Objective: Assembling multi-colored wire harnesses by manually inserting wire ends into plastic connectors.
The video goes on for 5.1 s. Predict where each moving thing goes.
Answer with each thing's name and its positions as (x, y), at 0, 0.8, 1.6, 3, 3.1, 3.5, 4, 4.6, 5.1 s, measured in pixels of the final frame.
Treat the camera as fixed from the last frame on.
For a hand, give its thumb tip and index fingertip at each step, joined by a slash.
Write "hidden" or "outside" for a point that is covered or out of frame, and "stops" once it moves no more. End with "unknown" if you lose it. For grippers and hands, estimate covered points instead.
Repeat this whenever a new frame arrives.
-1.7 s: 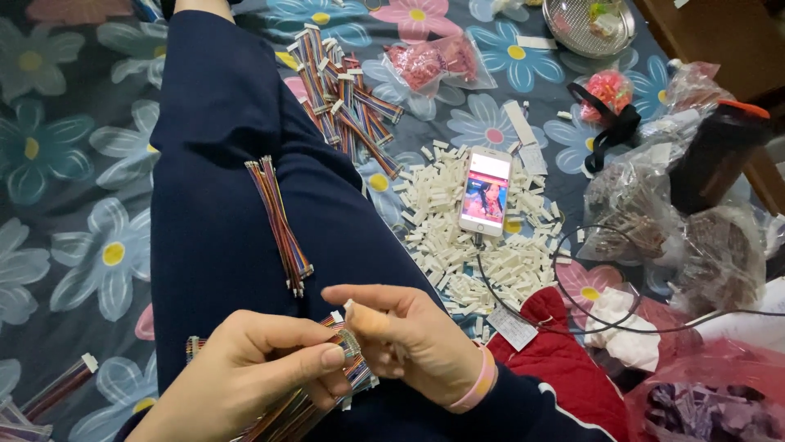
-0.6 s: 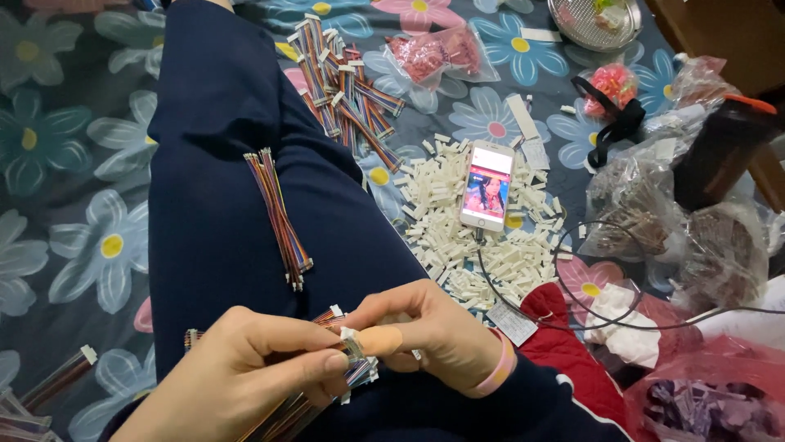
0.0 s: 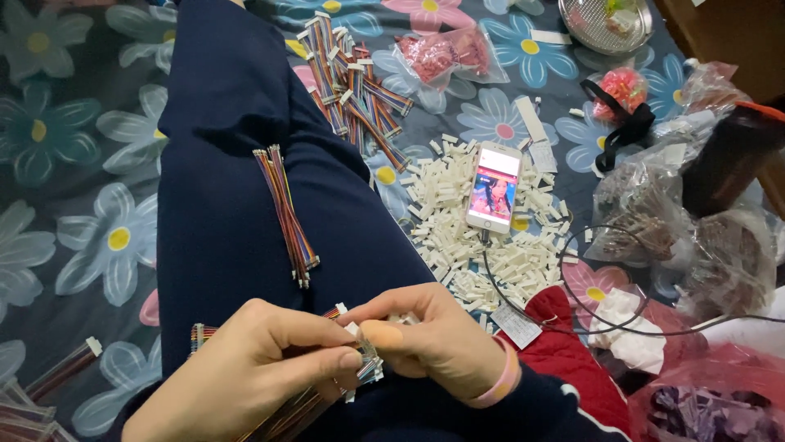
multi-colored wire harness: (300, 398) (290, 382) (286, 388) (304, 342) (304, 343) (311, 340) (307, 343) (262, 356) (304, 361)
white plastic connector: (355, 331) (374, 335) (363, 330) (356, 338) (355, 340) (357, 332) stops
left hand: (354, 361)/(368, 379) (355, 352)/(356, 377) (348, 353)/(350, 373) (335, 347)/(325, 371) (334, 350)/(317, 377) (327, 355)/(322, 361) (332, 352)/(321, 366) (332, 340)/(319, 348) (326, 325)/(314, 340)
right hand: (365, 331)/(343, 326) (390, 330)/(371, 321) (373, 333)/(360, 322) (356, 347)/(353, 333) (356, 351)/(352, 338) (364, 337)/(358, 329) stops

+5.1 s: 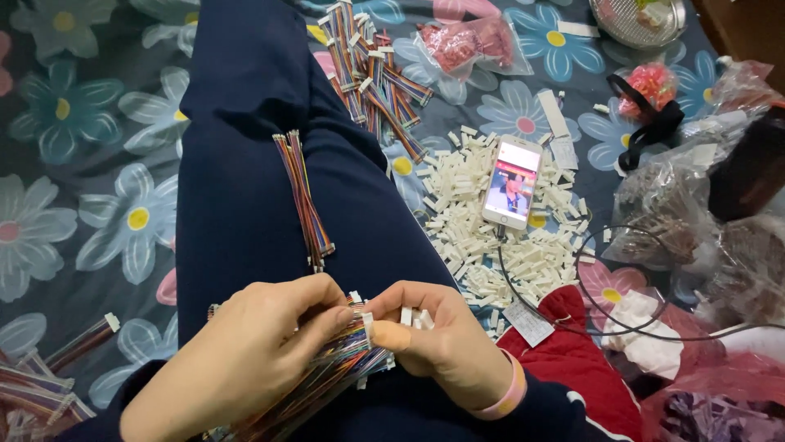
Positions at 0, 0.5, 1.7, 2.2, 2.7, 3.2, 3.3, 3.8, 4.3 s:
multi-colored wire harness: (321, 352) (325, 355) (333, 329) hidden hidden hidden hidden hidden hidden
multi-colored wire harness: (304, 199) (304, 199) (312, 209) (294, 220) (315, 208) (292, 245) (303, 231) (295, 342) (317, 382)
handful of white plastic connectors: (417, 319) (416, 321) hidden (399, 320) (414, 313) (403, 334) (406, 331) (419, 310) (436, 282)
left hand: (344, 318)/(332, 332) (341, 328)/(326, 347) (324, 323)/(330, 330) (328, 292)/(369, 288) (358, 294)/(393, 280) (281, 221)/(314, 214) (335, 257)/(363, 254) (326, 271)/(361, 283) (373, 318)/(388, 341)
right hand: (377, 332)/(369, 325) (378, 336)/(367, 328) (346, 248)/(350, 254) (370, 296)/(369, 312) (373, 309)/(376, 332) (363, 338)/(350, 345) (365, 338)/(357, 347) (403, 300)/(376, 300) (375, 289)/(372, 304)

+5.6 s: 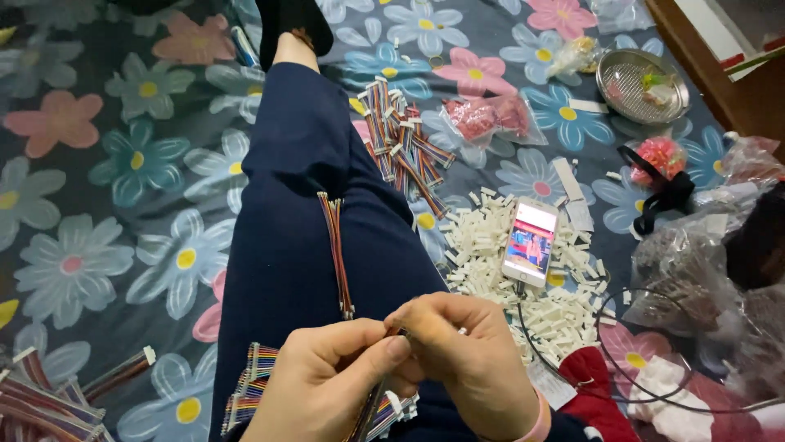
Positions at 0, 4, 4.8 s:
multi-colored wire harness: (372, 399) (346, 369) (294, 363)
white plastic connector: hidden (337, 344) (372, 331)
handful of white plastic connectors: (461, 331) hidden (415, 313)
left hand: (398, 350)/(415, 365) (322, 368)/(335, 368) (348, 343)/(348, 362)
right hand: (410, 315)/(391, 332) (347, 353)/(328, 347) (383, 326)/(367, 321)

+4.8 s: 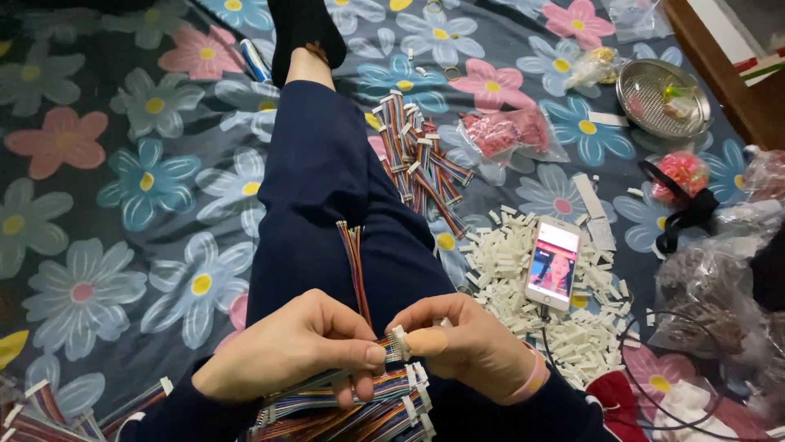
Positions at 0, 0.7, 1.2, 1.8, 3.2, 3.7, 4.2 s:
multi-colored wire harness: (321, 378) (321, 372) (316, 384) (314, 395) hidden hidden hidden
bunch of unfinished colored wire harnesses: (357, 276) (357, 276) (357, 276) (357, 276) (343, 284) (376, 301) (411, 306)
bunch of finished wire harnesses with white connectors: (343, 411) (343, 411) (343, 411) (343, 411) (329, 419) (325, 391) (319, 344)
white plastic connector: (400, 343) (383, 345) (374, 351) (372, 359) hidden hidden hidden
handful of white plastic connectors: (444, 324) (434, 329) (423, 341) (421, 355) hidden hidden hidden
left hand: (378, 358)/(378, 377) (364, 360)/(359, 379) (362, 365)/(353, 393) (360, 368)/(344, 396) (363, 417)/(377, 375) unknown
right hand: (412, 338)/(394, 331) (394, 344)/(383, 339) (378, 354)/(371, 353) (375, 367)/(373, 361) (348, 321)/(361, 333) (380, 312)/(386, 323) (406, 316)/(396, 322)

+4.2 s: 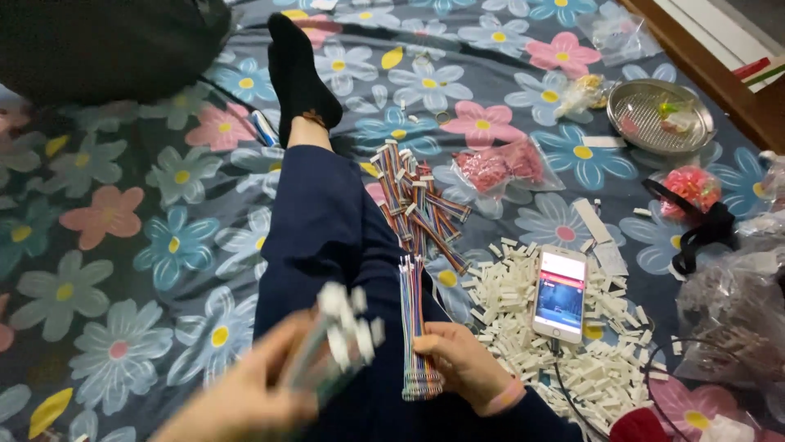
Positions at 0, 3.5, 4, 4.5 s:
bunch of unfinished colored wire harnesses: (416, 329) hidden (332, 385) (370, 358)
bunch of finished wire harnesses with white connectors: (321, 354) (401, 209) stops
left hand: (320, 394)/(343, 318) (222, 287)/(231, 304) (326, 376)/(335, 344) (362, 413)/(352, 391)

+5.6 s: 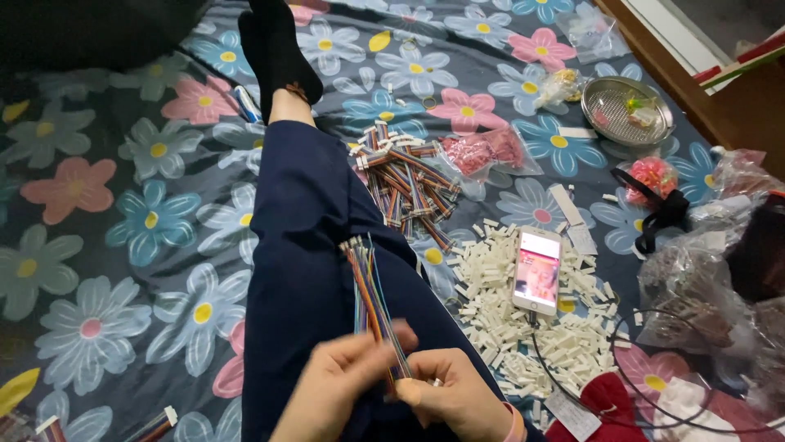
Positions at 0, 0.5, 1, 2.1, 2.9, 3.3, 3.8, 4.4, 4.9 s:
multi-colored wire harness: (379, 313) (360, 323) (347, 365) (355, 372) (355, 362) (348, 363) (349, 408) (348, 373) (342, 401)
handful of white plastic connectors: (434, 383) (429, 389) hidden (420, 326) (429, 331) hidden hidden hidden (413, 356)
left hand: (383, 348)/(404, 335) (383, 362)/(399, 352) (338, 325)/(358, 316) (373, 357)/(383, 360) (362, 358)/(367, 341) (360, 363)/(361, 344) (366, 361)/(379, 352) (359, 370)/(367, 364) (362, 363)/(378, 362)

